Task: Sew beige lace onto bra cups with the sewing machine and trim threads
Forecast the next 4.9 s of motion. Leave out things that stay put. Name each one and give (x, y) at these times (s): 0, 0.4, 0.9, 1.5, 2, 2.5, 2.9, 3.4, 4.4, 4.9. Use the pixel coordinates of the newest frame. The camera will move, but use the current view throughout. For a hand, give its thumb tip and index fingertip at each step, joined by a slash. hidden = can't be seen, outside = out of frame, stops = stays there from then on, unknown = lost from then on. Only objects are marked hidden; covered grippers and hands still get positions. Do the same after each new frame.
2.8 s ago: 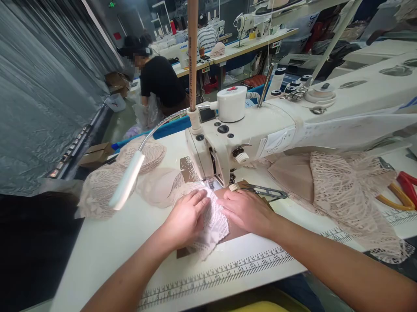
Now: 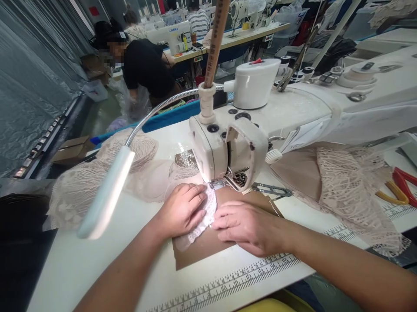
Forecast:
beige lace bra cup: (201, 217) (204, 216) (204, 219) (198, 212) (210, 241) (211, 259) (218, 279) (213, 272) (217, 282) (224, 275)
dark metal thread snips: (272, 191) (272, 191) (272, 191) (272, 191) (259, 199) (242, 209) (225, 219) (232, 212) (221, 217) (223, 216)
left hand: (205, 211)/(210, 197) (205, 207)/(206, 204) (209, 211)/(215, 198) (203, 204)/(207, 188) (210, 262)/(212, 222) (199, 223)/(200, 203) (215, 232)/(210, 217) (211, 229)/(210, 231) (221, 234)/(220, 236) (197, 231)/(200, 213)
right hand: (231, 237)/(221, 244) (228, 214)/(218, 212) (230, 213)/(221, 214) (229, 205)/(217, 200) (264, 194)/(248, 188) unknown

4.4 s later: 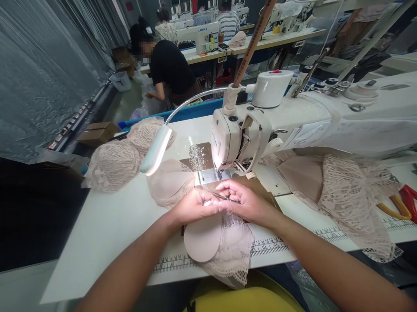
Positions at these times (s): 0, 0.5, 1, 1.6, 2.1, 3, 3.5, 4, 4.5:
beige lace bra cup: (216, 241) (222, 239) (229, 243) (228, 245) (240, 225) (262, 251) stops
beige lace bra cup: (171, 182) (171, 182) (171, 182) (171, 182) (180, 197) (197, 225) (193, 237) (199, 240) (200, 240)
dark metal thread snips: (225, 198) (227, 198) (234, 200) (231, 201) (239, 195) (226, 195) (221, 199) (218, 199) (216, 200)
left hand: (225, 208)/(223, 212) (204, 204)/(208, 193) (215, 217)/(217, 208) (221, 205)/(220, 208) unknown
right hand: (218, 202)/(215, 193) (220, 206)/(219, 200) (224, 203)/(225, 208) (223, 203)/(218, 201) (225, 205)/(219, 191) (217, 204)/(211, 194) (213, 204)/(217, 209) (221, 194)/(212, 194) (214, 201)/(213, 202)

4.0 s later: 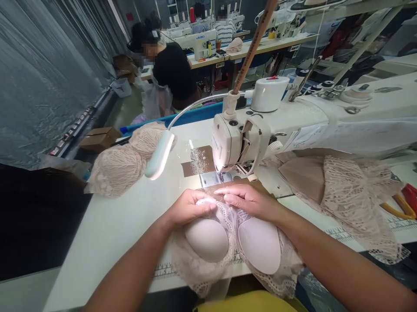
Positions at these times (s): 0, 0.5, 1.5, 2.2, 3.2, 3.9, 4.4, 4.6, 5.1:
beige lace bra cup: (205, 243) (205, 243) (204, 238) (203, 235) (203, 241) (214, 221) (218, 208) (217, 199) (217, 194)
dark metal thread snips: (222, 202) (219, 203) (223, 200) (223, 202) (221, 203) (240, 193) (235, 194) (232, 197) (231, 197)
left hand: (217, 207)/(216, 210) (219, 211)/(208, 218) (211, 212)/(208, 208) (214, 206)/(211, 210) (218, 210)/(201, 213) (201, 198)/(197, 201) (219, 200)/(219, 188) (217, 196)/(221, 184) (212, 193)/(217, 187)
right hand: (224, 197)/(214, 197) (217, 204)/(216, 205) (214, 205)/(218, 210) (217, 206)/(213, 203) (213, 205)/(213, 205) (232, 195)/(232, 197) (236, 196)/(230, 193) (235, 198)/(225, 190) (235, 198)/(225, 189)

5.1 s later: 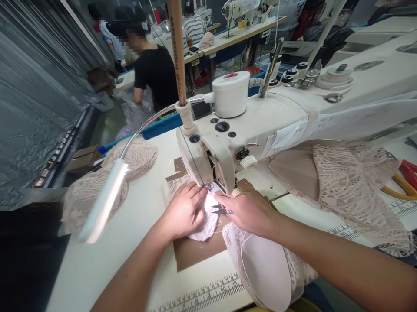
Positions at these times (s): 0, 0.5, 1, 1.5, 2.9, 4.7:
beige lace bra cup: (268, 270) (268, 270) (268, 270) (248, 243) (122, 161) (132, 155)
beige lace bra cup: (202, 215) (196, 207) (190, 201) (191, 201) (78, 199) (84, 207)
dark metal thread snips: (222, 210) (223, 212) (240, 200) (268, 200) hidden (281, 229)
left hand: (200, 209)/(205, 200) (202, 205)/(212, 198) (199, 205)/(206, 189) (196, 213)/(197, 198) (71, 208)/(70, 198) outside
right hand: (226, 210)/(215, 201) (229, 210)/(215, 203) (232, 210)/(225, 199) (237, 232)/(247, 236) (116, 174)/(107, 173) outside/(312, 296)

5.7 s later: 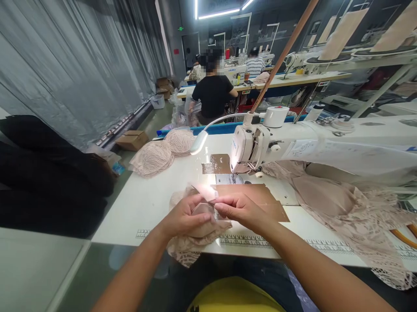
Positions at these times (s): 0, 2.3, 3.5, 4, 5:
beige lace bra cup: (194, 227) (161, 182) stops
beige lace bra cup: hidden hidden (256, 257) (242, 243) (236, 222)

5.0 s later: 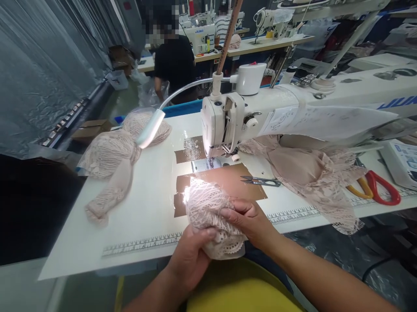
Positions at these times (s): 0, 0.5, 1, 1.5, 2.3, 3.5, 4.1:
beige lace bra cup: (214, 218) (221, 224) (205, 239) (202, 238) (207, 231) (172, 180) (194, 175)
left hand: (216, 230)/(216, 203) (196, 280)/(197, 274) (202, 242)/(206, 226) (197, 220)/(200, 225) (203, 219)/(202, 221) (171, 169)/(166, 178) (220, 189)/(212, 192)
right hand: (223, 212)/(225, 220) (222, 216)/(231, 217) (207, 222)/(215, 230) (204, 220)/(208, 226) (208, 205)/(207, 214) (237, 180)/(234, 183) (221, 183)/(218, 186)

